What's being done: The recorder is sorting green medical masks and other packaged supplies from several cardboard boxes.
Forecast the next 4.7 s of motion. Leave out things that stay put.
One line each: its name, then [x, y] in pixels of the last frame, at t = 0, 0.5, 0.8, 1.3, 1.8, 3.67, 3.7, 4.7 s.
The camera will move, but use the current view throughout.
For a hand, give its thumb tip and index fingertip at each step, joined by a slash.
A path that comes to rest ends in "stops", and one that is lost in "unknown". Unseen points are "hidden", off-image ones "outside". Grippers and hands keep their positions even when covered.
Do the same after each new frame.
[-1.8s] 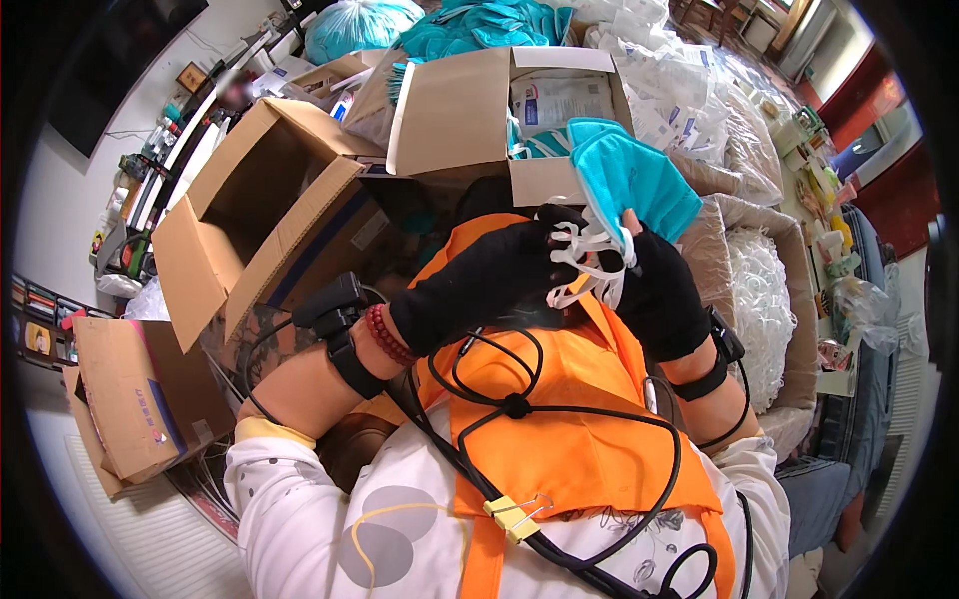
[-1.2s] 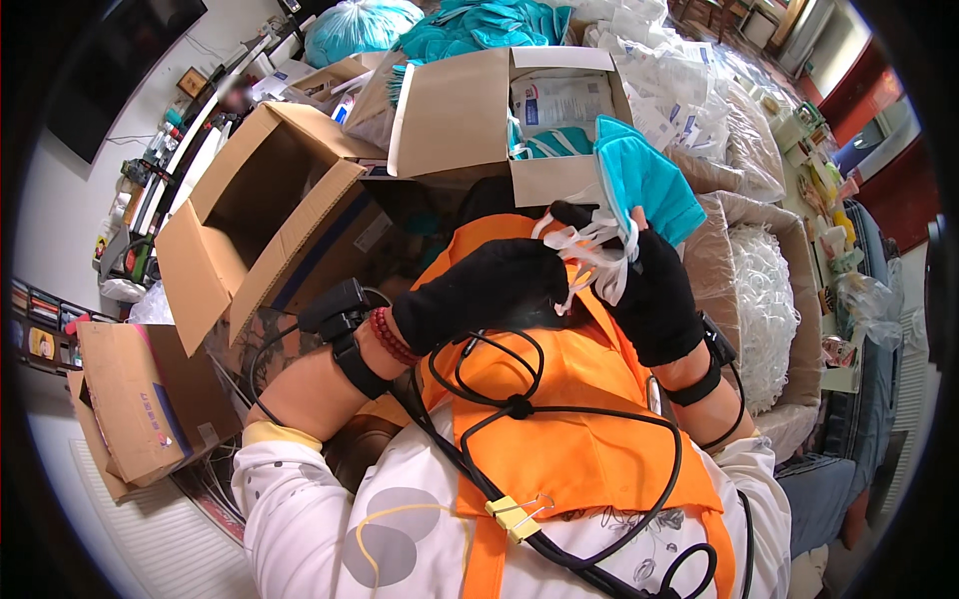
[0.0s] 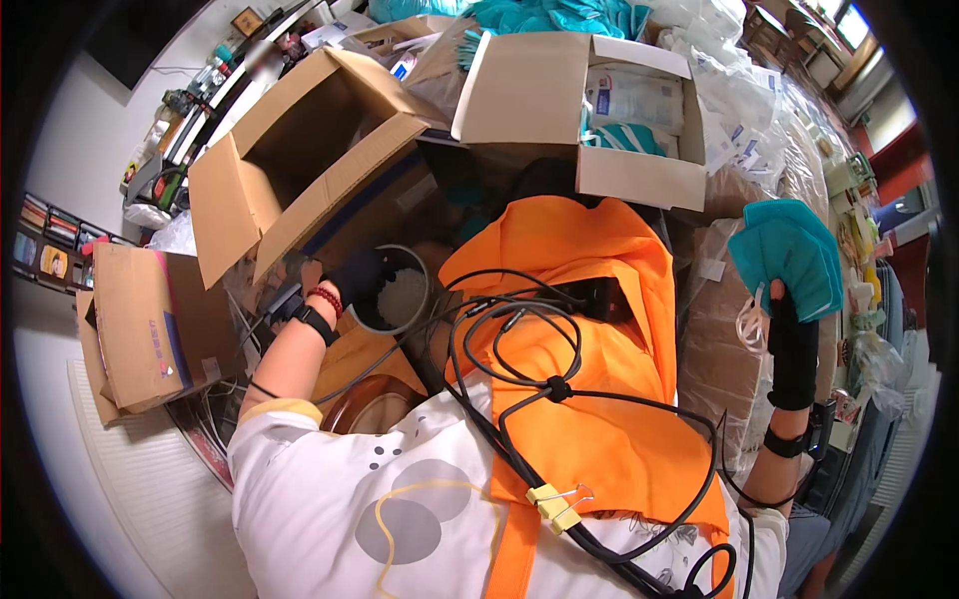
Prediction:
stack of teal face masks: [787, 255] [643, 230] [626, 256] [605, 206] [611, 267] [576, 221] [580, 226] [591, 235]
bunch of white elastic straps: [752, 322] hidden hidden hidden hidden [640, 239] [650, 242] [657, 209]
left hand: [389, 266]/[389, 260] [548, 186]/[542, 134] [640, 242]/[653, 186] [588, 175]/[600, 156] [644, 195]/[663, 183] [612, 141]/[600, 131] [613, 140]/[599, 133] [624, 154]/[609, 161]
right hand: [773, 281]/[783, 264] [654, 267]/[652, 236] [651, 240]/[658, 218] [652, 203]/[650, 203] [616, 249]/[622, 235] [622, 244]/[645, 241] [628, 241]/[654, 233] [672, 220]/[666, 201]

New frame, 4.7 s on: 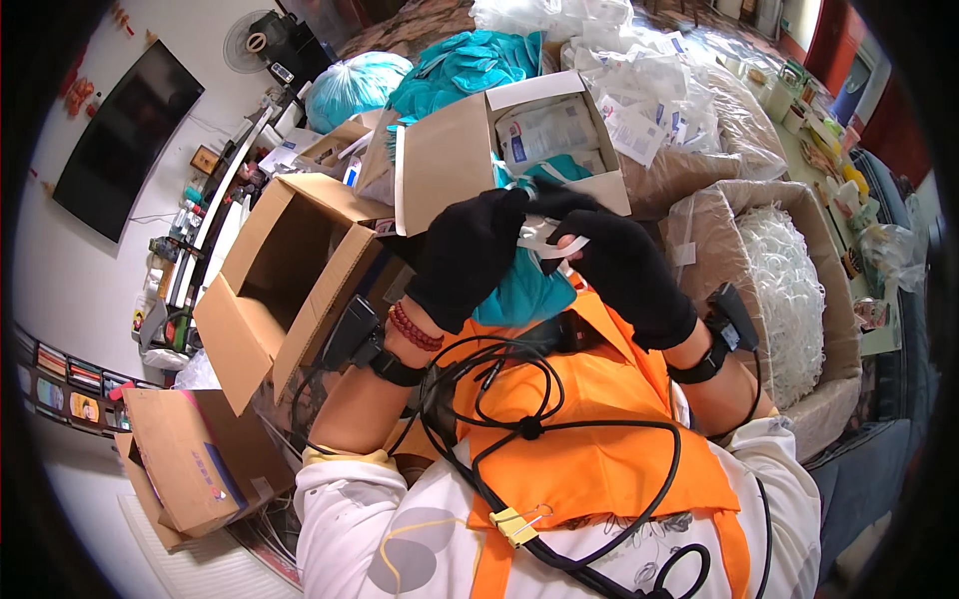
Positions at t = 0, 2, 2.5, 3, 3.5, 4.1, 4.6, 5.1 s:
stack of teal face masks: [521, 285] [425, 232] [458, 288] [505, 251] [508, 277] [496, 283] [441, 224] [365, 229]
bunch of white elastic straps: [551, 244] [525, 519] [522, 279] [547, 223] [560, 209] [545, 244] [528, 424] [591, 254]
left hand: [521, 204]/[516, 213] [425, 184]/[439, 196] [447, 167]/[466, 211] [493, 216]/[496, 201] [511, 216]/[499, 218] [507, 206]/[510, 199] [419, 195]/[411, 178] [332, 197]/[331, 165]
right hand: [569, 247]/[558, 233] [546, 455]/[519, 458] [497, 286]/[485, 232] [529, 269]/[530, 230] [554, 256]/[562, 181] [539, 244]/[529, 222] [497, 413]/[488, 399] [574, 247]/[587, 233]

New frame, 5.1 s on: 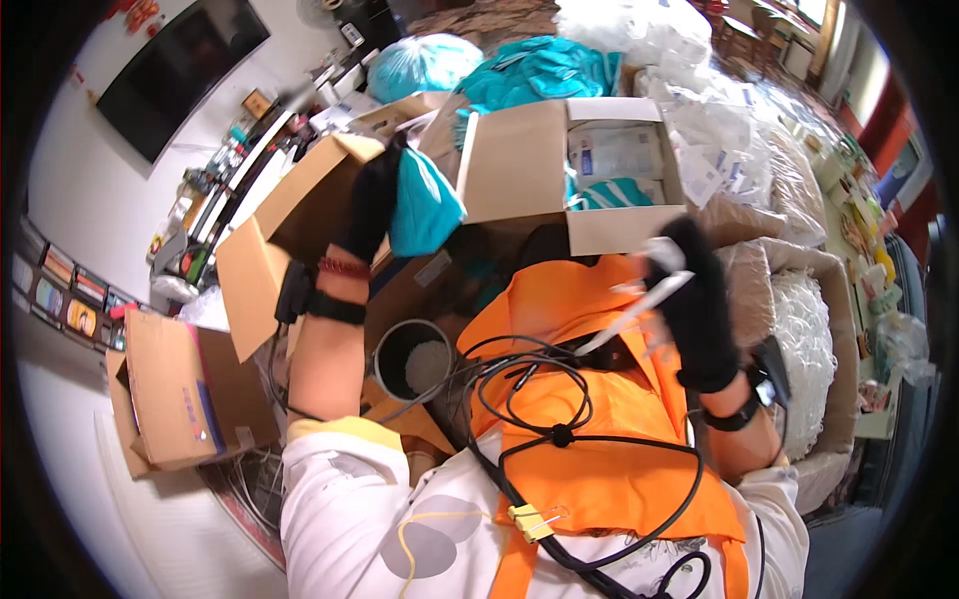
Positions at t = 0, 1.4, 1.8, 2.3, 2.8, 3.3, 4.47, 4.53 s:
stack of teal face masks: [608, 195] [642, 193] [636, 197] [670, 162] [637, 187] [638, 214] [623, 184] [617, 190]
left hand: [396, 164]/[402, 132] [618, 209]/[587, 188] [610, 221]/[597, 193] [618, 178]/[621, 152] [523, 130]/[530, 130] [565, 181]/[561, 160] [578, 206]/[580, 207] [559, 200]/[566, 197]
right hand: [643, 267]/[655, 257] [811, 338]/[818, 323] [776, 303]/[779, 290] [714, 226]/[726, 202] [749, 198]/[758, 191] [684, 222]/[688, 224] [704, 233]/[709, 204] [710, 230]/[719, 199]

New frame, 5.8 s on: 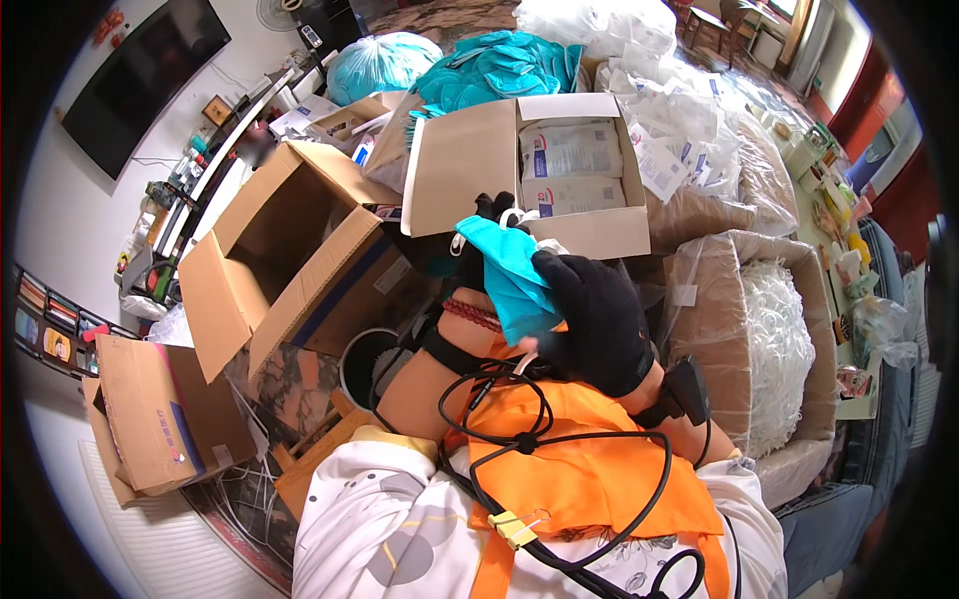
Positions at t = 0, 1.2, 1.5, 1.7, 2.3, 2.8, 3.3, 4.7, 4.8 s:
stack of teal face masks: [512, 277] [603, 219] [592, 227] [592, 224] [588, 219] [596, 237] [603, 244] [719, 189] [720, 190]
left hand: [527, 242]/[533, 215] [535, 195]/[549, 185] [529, 189]/[538, 179] [523, 194]/[529, 181] [541, 214]/[537, 190] [559, 202]/[556, 183] [588, 213]/[585, 183] [569, 241]/[590, 270] [572, 244]/[591, 272]
right hand: [526, 331]/[544, 262] [652, 224]/[642, 201] [627, 227]/[620, 216] [637, 226]/[648, 207] [613, 231]/[612, 217] [645, 207]/[670, 173] [605, 267]/[605, 253] [730, 187]/[723, 191] [732, 188]/[725, 187]

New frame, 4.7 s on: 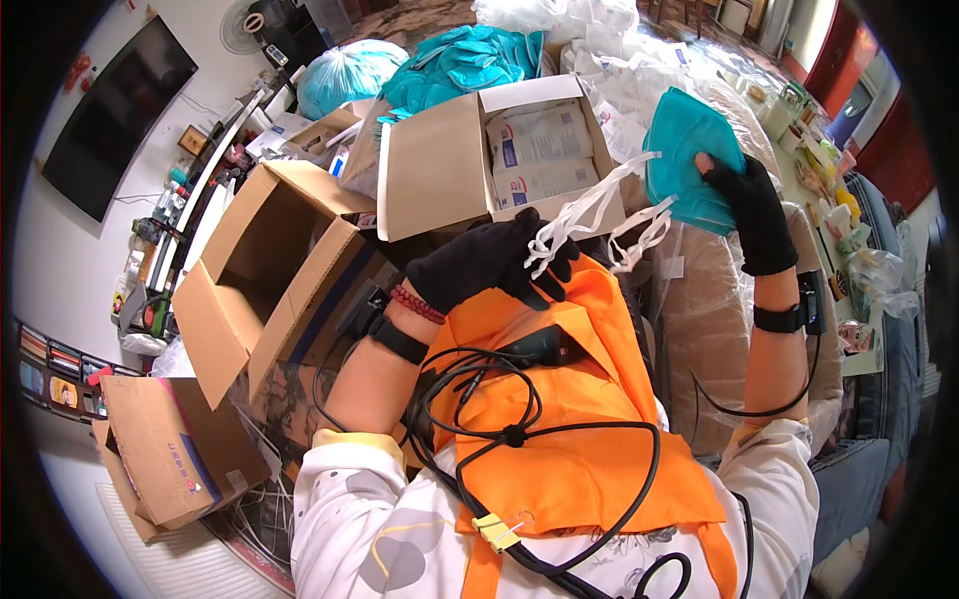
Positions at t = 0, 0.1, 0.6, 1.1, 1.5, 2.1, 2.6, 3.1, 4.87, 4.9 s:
stack of teal face masks: [692, 159] [694, 160] [696, 162] [695, 169] [745, 183] [710, 192] [733, 204] [612, 344] [629, 266] [629, 266]
left hand: [543, 227]/[569, 253] [546, 229]/[571, 255] [569, 255]/[596, 275] [587, 263]/[608, 275] [557, 274]/[565, 286] [574, 283]/[579, 301] [558, 294]/[557, 302] [590, 250]/[595, 233] [576, 287]/[603, 305] [580, 295]/[604, 308]
right hand: [703, 156]/[697, 161] [705, 156]/[699, 157] [708, 162]/[703, 160] [704, 171]/[699, 171] [746, 178]/[746, 185] [717, 195]/[719, 198] [743, 208]/[739, 202] [626, 367]/[584, 312] [642, 248]/[619, 245] [644, 249]/[619, 244]

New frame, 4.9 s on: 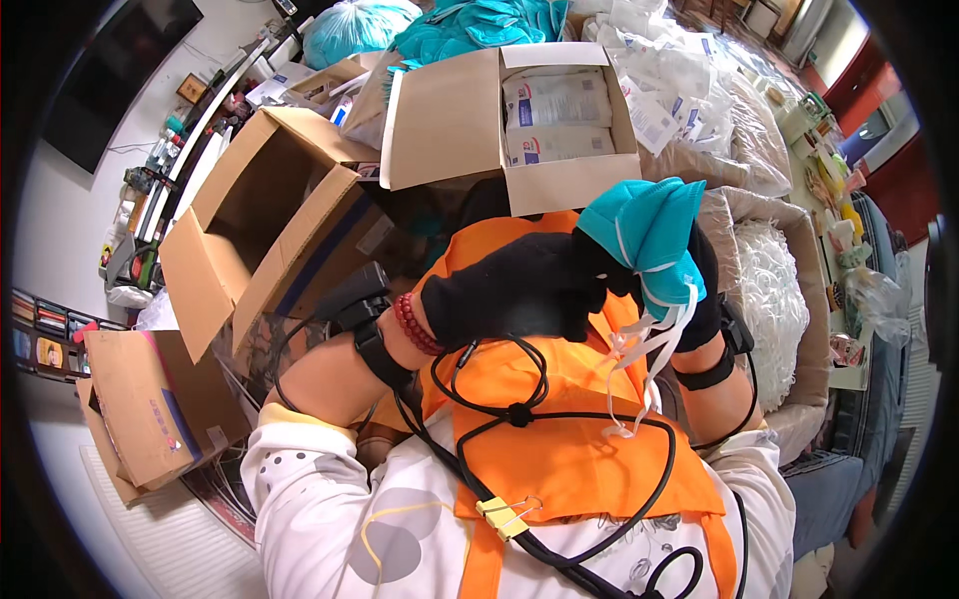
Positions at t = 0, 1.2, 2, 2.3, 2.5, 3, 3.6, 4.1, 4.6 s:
stack of teal face masks: [647, 240] [635, 228] [623, 236] [654, 220] [666, 339] [793, 287] [757, 200] [668, 105] [694, 97]
left hand: [600, 262]/[620, 279] [598, 314]/[610, 276] [587, 307]/[602, 278] [595, 310]/[607, 276] [560, 384]/[563, 375] [307, 274]/[308, 279] [350, 315]/[346, 309] [545, 270]/[569, 176] [586, 233]/[613, 249]
right hand: [661, 225]/[636, 217] [664, 217]/[625, 201] [625, 248]/[629, 205] [643, 245]/[630, 230] [675, 330]/[659, 285] [815, 292]/[791, 288] [781, 215]/[759, 188] [678, 130]/[682, 74] [719, 117]/[705, 64]

